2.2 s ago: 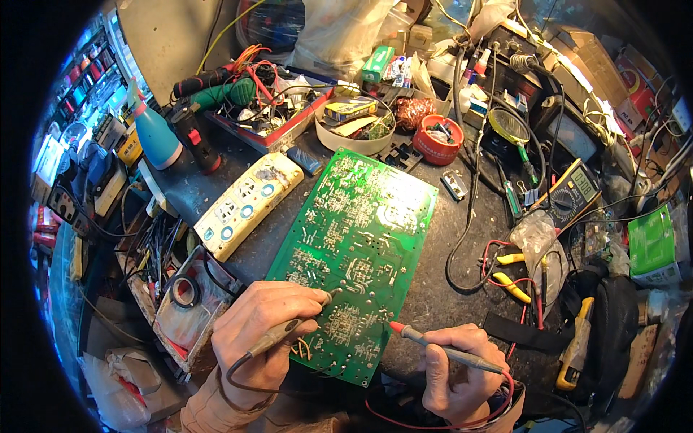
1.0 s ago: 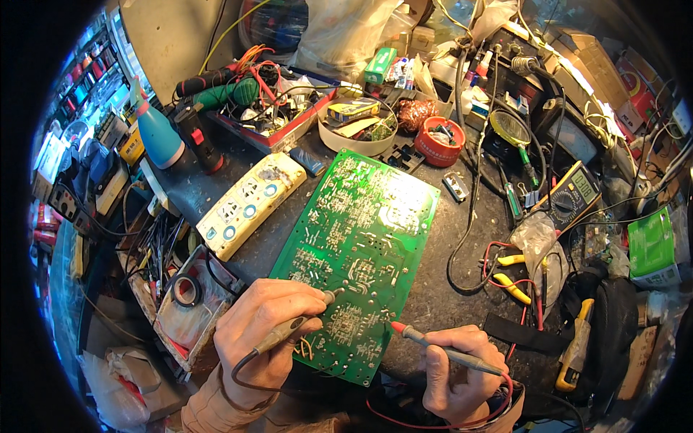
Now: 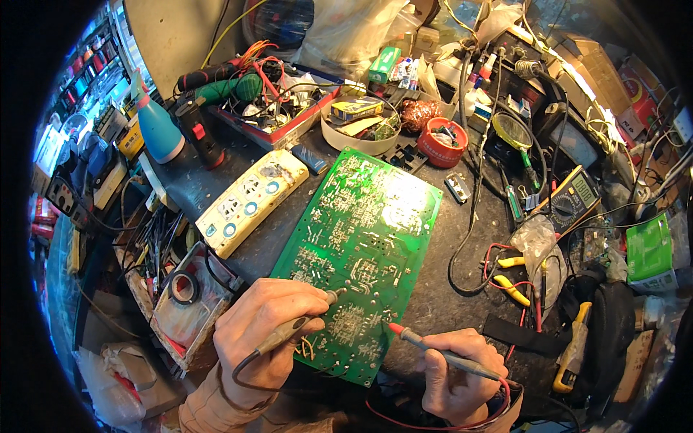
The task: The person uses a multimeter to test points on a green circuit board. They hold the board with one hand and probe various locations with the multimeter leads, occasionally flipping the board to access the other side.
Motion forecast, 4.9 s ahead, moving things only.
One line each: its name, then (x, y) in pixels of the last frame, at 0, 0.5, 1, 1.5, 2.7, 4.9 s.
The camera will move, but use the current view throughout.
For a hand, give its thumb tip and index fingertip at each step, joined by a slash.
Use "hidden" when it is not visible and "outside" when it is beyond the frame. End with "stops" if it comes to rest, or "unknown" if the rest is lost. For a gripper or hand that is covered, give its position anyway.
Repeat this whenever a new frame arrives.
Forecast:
right hand: (424, 347)/(431, 339) (422, 346)/(422, 340) (426, 346)/(430, 340) (426, 347)/(433, 337) (425, 336)/(427, 322) (427, 335)/(434, 328)

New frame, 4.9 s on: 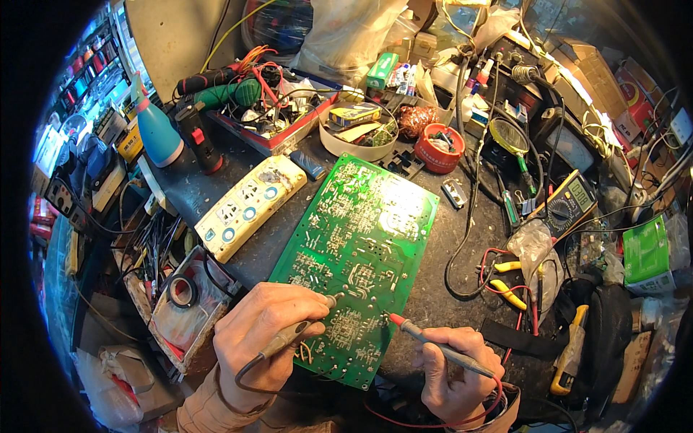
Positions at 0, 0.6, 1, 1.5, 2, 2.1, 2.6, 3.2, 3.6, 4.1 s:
red-tipped multimeter probe: (442, 349) (441, 349) (442, 349) (458, 379) (457, 378) stops
right hand: (424, 339)/(431, 332) (425, 341)/(432, 333) (424, 341)/(431, 333) (453, 370)/(444, 366) (444, 371)/(446, 363) stops

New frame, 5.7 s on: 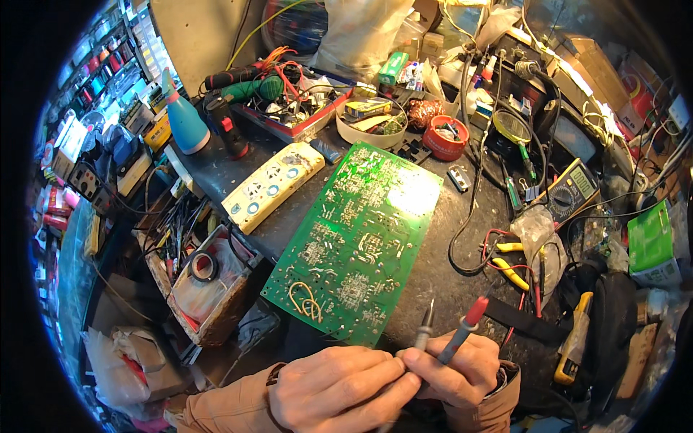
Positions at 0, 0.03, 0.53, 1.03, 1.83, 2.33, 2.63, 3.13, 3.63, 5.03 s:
red-tipped multimeter probe: (453, 344) (461, 343) (514, 322) (500, 313) (489, 312) (488, 311) (487, 311) (486, 311) (486, 313) (412, 344)
black-tipped multimeter probe: (413, 363) (420, 358) (487, 351) (482, 345) (472, 342) (470, 341) (470, 341) (471, 340) (472, 341) (395, 369)
left hand: (394, 395)/(412, 379) (391, 394)/(407, 379) (358, 359)/(369, 347) stops
right hand: (408, 374)/(412, 351) (413, 371)/(422, 347) (448, 341)/(482, 329) (445, 341)/(469, 319) (440, 337)/(458, 314) (436, 337)/(457, 314) (436, 336)/(457, 313) (437, 334)/(458, 310) (439, 331)/(459, 311) (393, 369)/(383, 341)

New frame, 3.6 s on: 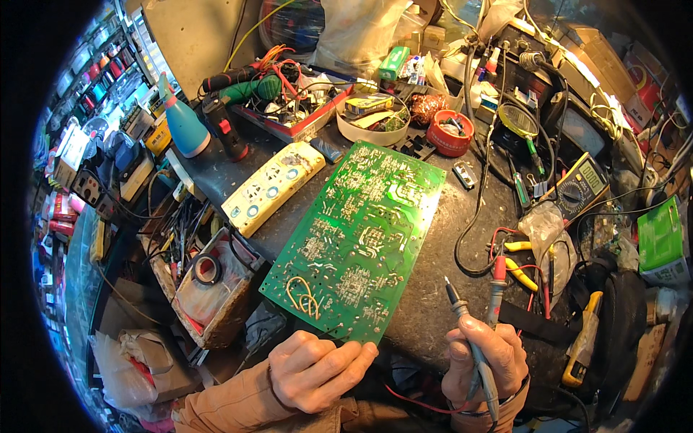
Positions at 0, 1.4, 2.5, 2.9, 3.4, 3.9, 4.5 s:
red-tipped multimeter probe: (492, 318) (415, 350) (456, 334) (452, 336) (450, 337) (446, 348) (441, 351)
black-tipped multimeter probe: (476, 347) (397, 377) (257, 290) (256, 288) (258, 290) (268, 302) (267, 303)
left hand: (355, 362)/(372, 348) (382, 392)/(394, 385) (279, 290)/(258, 275) (275, 288)/(259, 272) (276, 287)/(260, 273) (295, 299)/(277, 284) (296, 301)/(277, 285)
right hand: (444, 337)/(463, 317) (395, 375)/(384, 347) (441, 351)/(462, 320) (437, 350)/(458, 322) (434, 352)/(454, 322) (432, 350)/(439, 327) (415, 345)/(428, 334)

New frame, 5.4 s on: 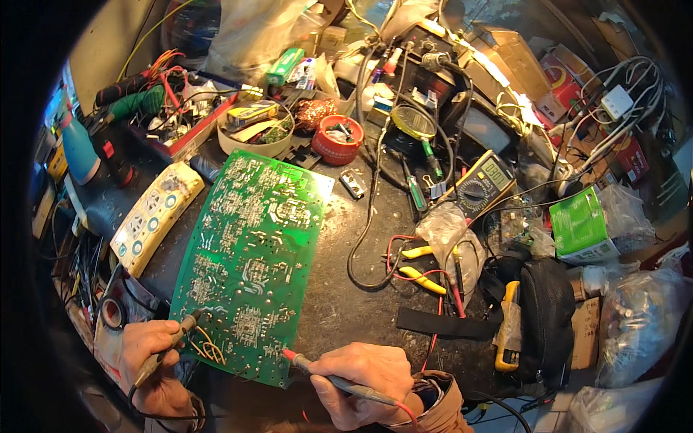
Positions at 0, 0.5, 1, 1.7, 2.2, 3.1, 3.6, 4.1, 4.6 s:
left hand: (184, 360)/(165, 335) (183, 357)/(166, 337) (192, 354)/(171, 335) (193, 352)/(172, 335) (181, 356)/(166, 336) (184, 352)/(170, 338) (193, 348)/(173, 333) (191, 348)/(172, 334) (189, 353)/(170, 338)

